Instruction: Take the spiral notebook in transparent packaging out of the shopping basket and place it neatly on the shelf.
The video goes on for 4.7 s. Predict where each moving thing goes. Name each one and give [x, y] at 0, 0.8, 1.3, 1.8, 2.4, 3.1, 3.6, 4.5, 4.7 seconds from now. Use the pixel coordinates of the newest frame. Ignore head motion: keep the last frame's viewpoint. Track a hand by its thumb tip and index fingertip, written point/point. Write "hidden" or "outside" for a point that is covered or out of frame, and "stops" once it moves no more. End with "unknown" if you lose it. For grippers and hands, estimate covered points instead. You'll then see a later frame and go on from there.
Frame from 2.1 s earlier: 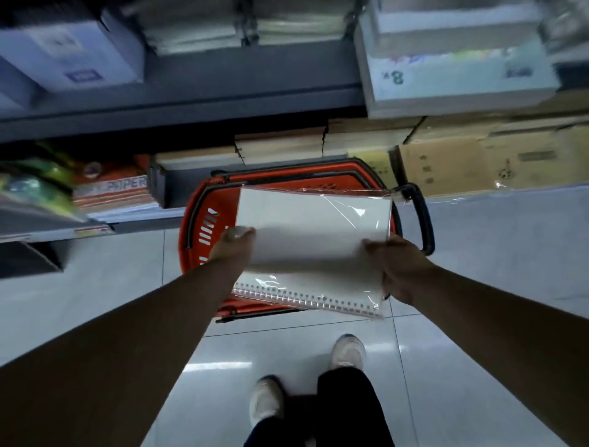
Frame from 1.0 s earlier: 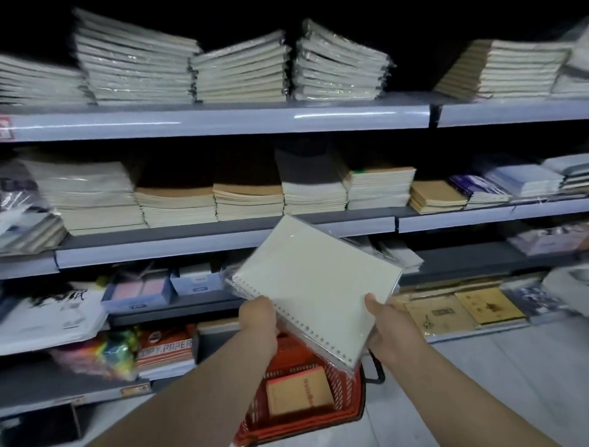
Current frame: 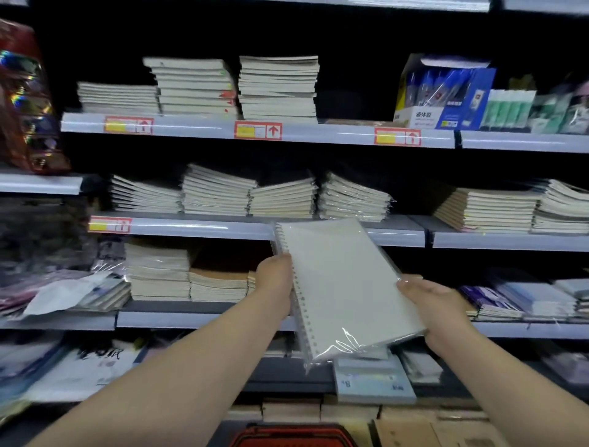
white spiral notebook in clear wrap: [345, 286] [396, 218] [374, 193] [355, 185] [357, 178] [359, 177] [353, 179] [359, 179] [359, 179]
left hand: [293, 264]/[299, 262] [355, 222]/[360, 217] [345, 193]/[342, 190] [342, 176]/[339, 164] [350, 176]/[331, 159] [347, 175]/[332, 176] [334, 173]/[322, 174] [334, 174]/[327, 179] [331, 180]/[324, 172]
right hand: [395, 284]/[396, 282] [436, 223]/[439, 221] [407, 201]/[409, 204] [389, 194]/[390, 196] [373, 186]/[373, 189] [370, 190]/[370, 185] [362, 187]/[366, 184] [392, 164]/[386, 183] [393, 170]/[389, 188]

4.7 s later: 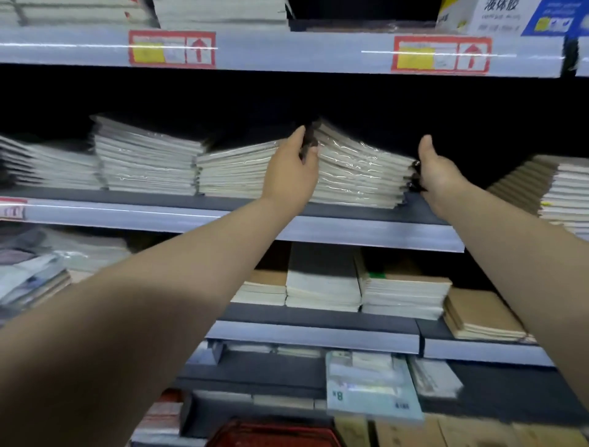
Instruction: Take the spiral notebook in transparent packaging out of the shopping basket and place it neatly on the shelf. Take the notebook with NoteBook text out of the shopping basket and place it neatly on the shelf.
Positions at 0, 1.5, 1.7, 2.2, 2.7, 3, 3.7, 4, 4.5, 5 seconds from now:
left hand: [313, 148]/[305, 133] [245, 394]/[253, 393] [237, 397]/[246, 403] [238, 427]/outside outside outside outside outside outside outside
right hand: [423, 129]/[414, 158] [368, 372]/[353, 382] [340, 383]/[331, 395] [297, 436]/outside outside outside outside outside outside outside

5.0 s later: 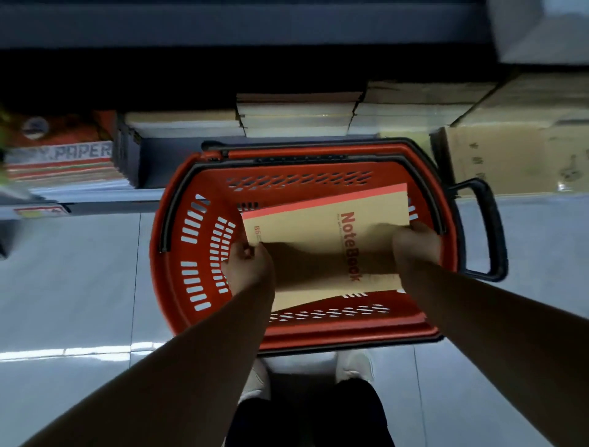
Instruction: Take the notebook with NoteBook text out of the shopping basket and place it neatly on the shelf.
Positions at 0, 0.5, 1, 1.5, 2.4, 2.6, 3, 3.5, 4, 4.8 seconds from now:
brown NoteBook with red spine: [329, 247] [459, 218] hidden hidden hidden hidden hidden hidden hidden hidden
left hand: [258, 241]/[249, 238] [236, 141]/[238, 171] unknown
right hand: [395, 234]/[394, 228] outside unknown

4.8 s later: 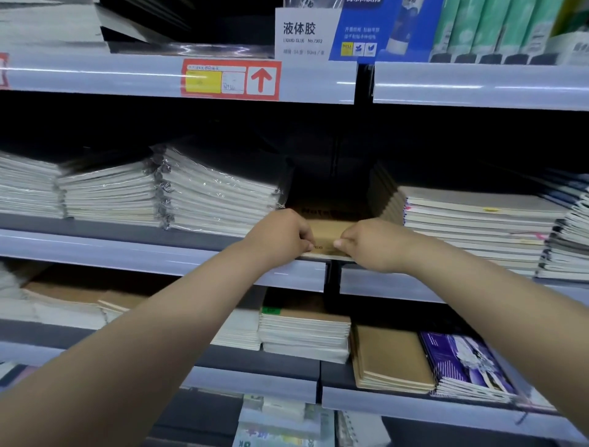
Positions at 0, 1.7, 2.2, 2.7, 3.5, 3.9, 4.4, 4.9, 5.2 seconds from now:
brown NoteBook with red spine: [328, 230] [330, 210] stops
left hand: [312, 244]/[315, 246] [279, 427]/[287, 430] unknown
right hand: [332, 240]/[354, 257] [296, 396]/[290, 414] outside outside outside outside outside outside outside

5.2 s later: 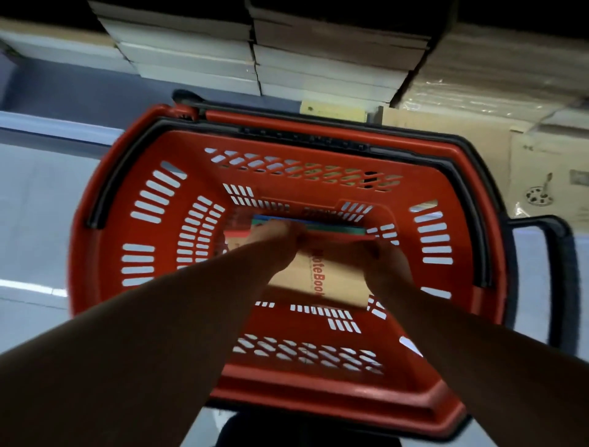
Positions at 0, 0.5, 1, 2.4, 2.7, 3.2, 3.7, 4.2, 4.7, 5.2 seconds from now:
left hand: [306, 233]/[303, 231] [280, 192]/[285, 207] unknown
right hand: [360, 243]/[355, 248] [441, 245]/[433, 257] unknown

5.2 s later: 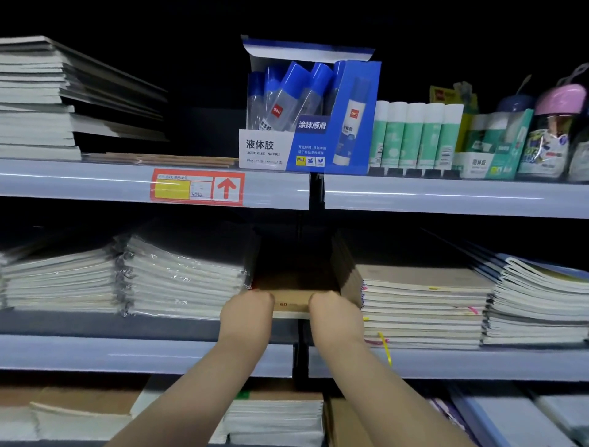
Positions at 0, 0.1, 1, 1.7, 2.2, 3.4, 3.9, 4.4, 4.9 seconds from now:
left hand: [245, 313]/[262, 311] [244, 312]/[259, 309] [188, 363]/[243, 358] outside outside outside outside outside outside
right hand: [330, 317]/[317, 313] [332, 319]/[318, 316] [311, 340]/[290, 333] outside outside outside outside outside outside

